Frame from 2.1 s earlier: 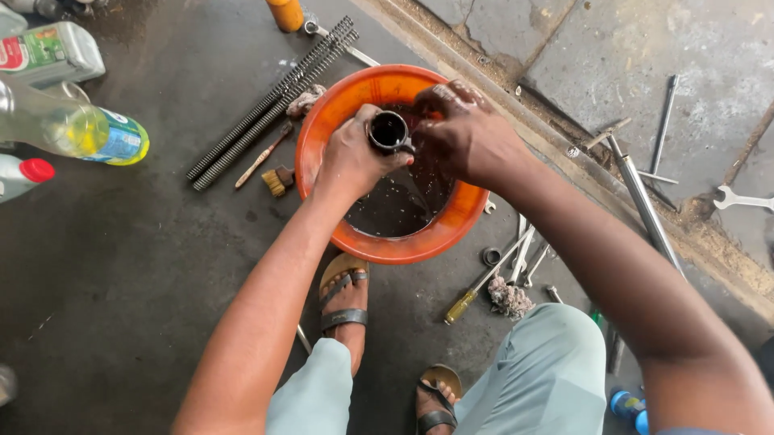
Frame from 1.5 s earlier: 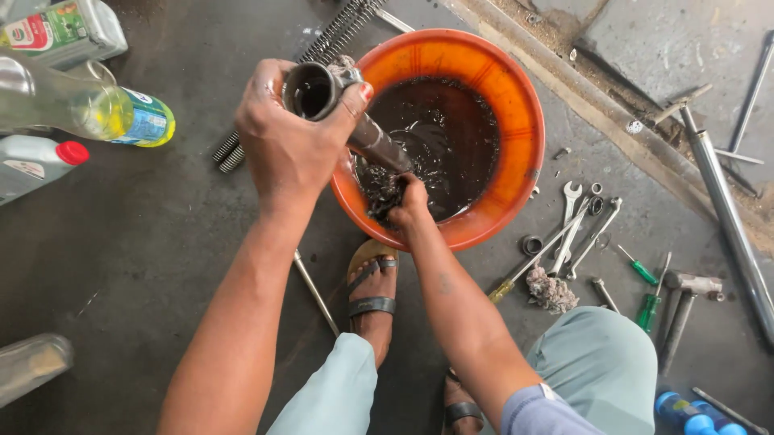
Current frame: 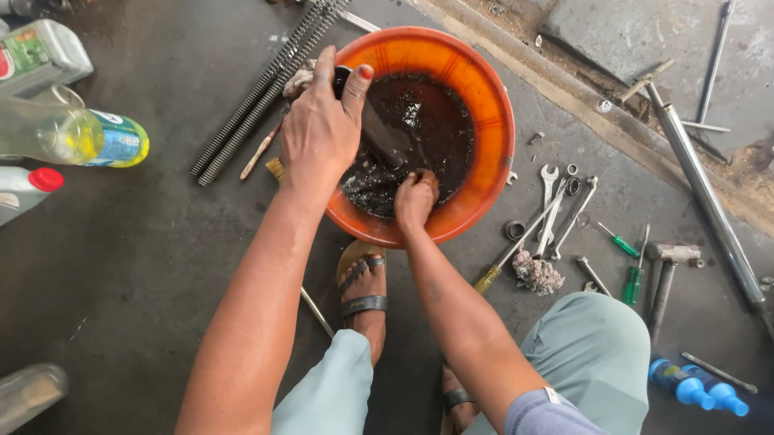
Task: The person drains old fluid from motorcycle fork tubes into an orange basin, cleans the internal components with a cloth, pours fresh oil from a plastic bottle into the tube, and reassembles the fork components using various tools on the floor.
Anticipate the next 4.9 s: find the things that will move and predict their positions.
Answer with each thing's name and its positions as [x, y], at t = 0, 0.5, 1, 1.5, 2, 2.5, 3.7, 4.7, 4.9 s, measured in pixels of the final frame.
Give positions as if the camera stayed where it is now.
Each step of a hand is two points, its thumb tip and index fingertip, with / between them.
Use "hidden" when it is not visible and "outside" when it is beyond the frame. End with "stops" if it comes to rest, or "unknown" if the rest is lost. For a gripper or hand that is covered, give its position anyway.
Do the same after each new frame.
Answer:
dark metal fork outer tube: [375, 128] [372, 124] [377, 127] [379, 111] [370, 119] [372, 115] [458, 142] [394, 111] [404, 117]
black seal ring: [573, 186] [573, 186] [573, 186] [573, 186] [573, 186] [573, 186] [573, 186] [573, 186] [604, 193]
left hand: [363, 72]/[323, 55] [378, 73]/[329, 73] [381, 80]/[321, 102] [373, 65]/[334, 104] [337, 59]/[307, 108] [345, 65]/[313, 110] [448, 95]/[464, 104] [368, 69]/[379, 67] [383, 74]/[395, 76]
right hand: [407, 174]/[409, 178] [396, 165]/[388, 155] [394, 178]/[390, 182] [390, 133]/[389, 109] [398, 179]/[416, 149] [377, 152]/[423, 136] [458, 94]/[456, 110] [571, 219]/[569, 217] [576, 200]/[588, 200]

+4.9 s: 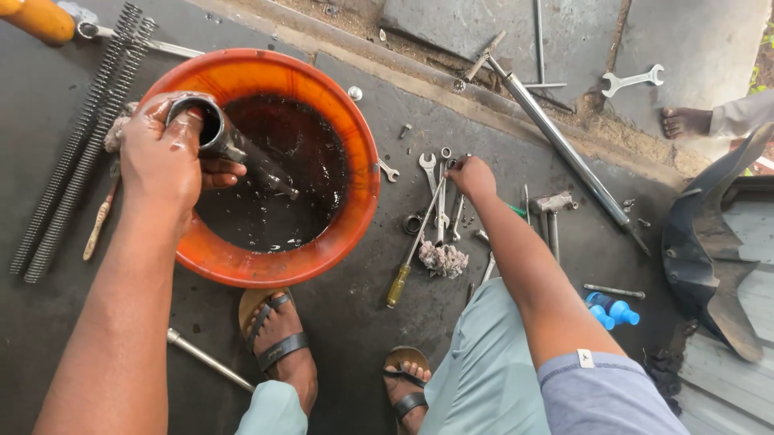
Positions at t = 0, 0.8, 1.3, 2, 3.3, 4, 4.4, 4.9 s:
dark metal fork outer tube: [233, 147] [255, 151] [259, 146] [269, 148] [241, 134] [282, 141] [251, 126] [249, 129]
black seal ring: [456, 164] [494, 166] [485, 181] hidden hidden [280, 226] [267, 217] [250, 204]
left hand: [189, 110]/[207, 109] [233, 118]/[234, 114] [240, 122]/[239, 107] [257, 122]/[256, 107] [229, 106]/[233, 103] [276, 110]/[280, 114] [239, 85]/[247, 90] [243, 94]/[248, 95]
right hand: [449, 174]/[458, 170] [489, 179]/[494, 178] [459, 209]/[463, 204] [476, 193]/[486, 182] [261, 232]/[261, 225] [276, 228]/[272, 233] [276, 211]/[276, 208] [274, 197]/[260, 203]

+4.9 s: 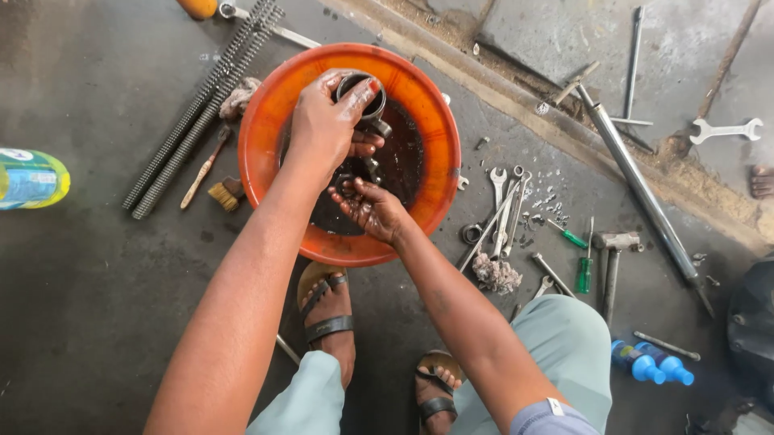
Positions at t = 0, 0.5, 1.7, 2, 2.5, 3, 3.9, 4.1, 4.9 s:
dark metal fork outer tube: [366, 118] [367, 128] [365, 120] [361, 121] [362, 123] [361, 122] [335, 126] [346, 126] [354, 128]
black seal ring: [348, 188] hidden hidden hidden [404, 182] [493, 190] [580, 198] [577, 200] [563, 212]
left hand: [371, 84]/[372, 85] [375, 86]/[372, 89] [369, 83]/[369, 83] [366, 85]/[366, 84] [368, 86]/[366, 86] [367, 88]/[366, 86] [328, 89]/[331, 94] [336, 89]/[338, 95] [349, 91]/[350, 94]
right hand: [357, 182]/[344, 185] [343, 203]/[350, 200] [357, 196]/[367, 202] [397, 187]/[404, 184] [411, 178]/[403, 163] [431, 177]/[417, 175] [582, 193]/[589, 187] [580, 195]/[589, 186] [391, 243]/[391, 227]

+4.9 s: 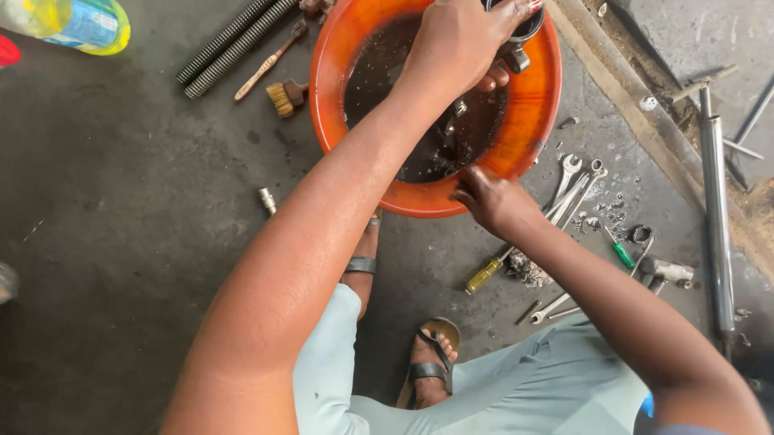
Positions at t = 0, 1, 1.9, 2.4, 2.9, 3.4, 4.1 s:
dark metal fork outer tube: [503, 51] [519, 44] [521, 48] [519, 47] stops
black seal ring: hidden hidden hidden [454, 162] [443, 157] stops
left hand: outside/[516, 7] outside [552, 4]/outside outside outside outside/[511, 0] [509, 41]/[517, 31]
right hand: [457, 198]/[462, 182] [395, 153]/[402, 136] [420, 145]/[417, 136] [421, 165]/[426, 154] [458, 126]/[428, 145] [450, 132]/[435, 130] [453, 140]/[440, 136]

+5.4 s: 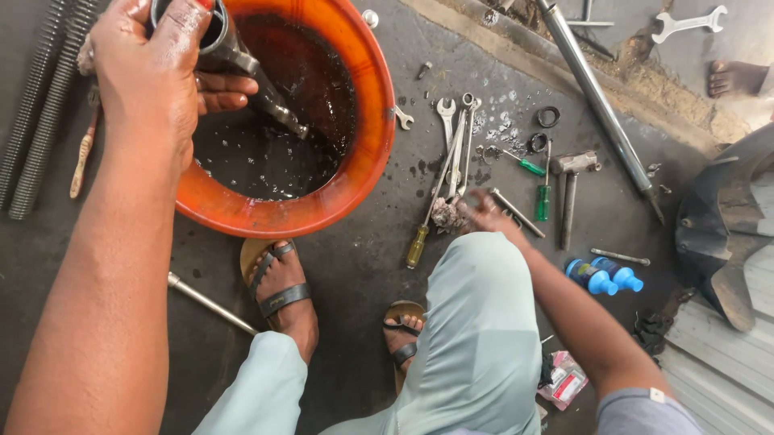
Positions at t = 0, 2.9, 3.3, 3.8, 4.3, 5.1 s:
dark metal fork outer tube: [230, 60] hidden [219, 100] [77, 124] hidden outside
crumpled pinkish rag: [450, 215] [416, 231] stops
right hand: [471, 222]/[464, 193] [500, 335]/[514, 331] [449, 210]/[448, 190] [309, 130]/[304, 120] [231, 103]/[233, 109] [235, 52]/[231, 59]

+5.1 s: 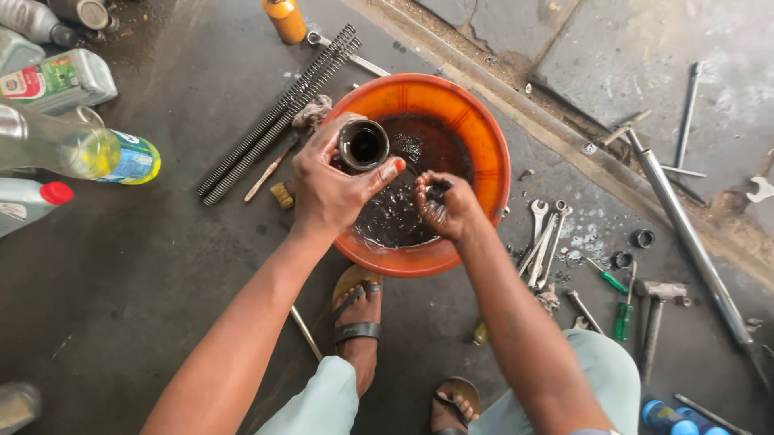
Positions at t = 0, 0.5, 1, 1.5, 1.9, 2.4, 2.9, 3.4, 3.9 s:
dark metal fork outer tube: [365, 149] [414, 164] [405, 199] [429, 194] [408, 191] [405, 180] [418, 177] [374, 140] [342, 151]
left hand: [397, 161]/[366, 131] [444, 179]/[421, 140] [417, 224]/[413, 173] [456, 271]/[472, 211] [429, 215]/[415, 163] [440, 202]/[420, 148] [434, 199]/[425, 155] [390, 133]/[365, 114] [322, 149]/[304, 115]
right hand: [431, 172]/[430, 176] [416, 129]/[411, 145] [439, 165]/[433, 157] [381, 215]/[380, 200] [447, 170]/[437, 174] [427, 149]/[421, 163] [455, 189]/[430, 182] [398, 195]/[410, 157] [412, 190]/[416, 181]

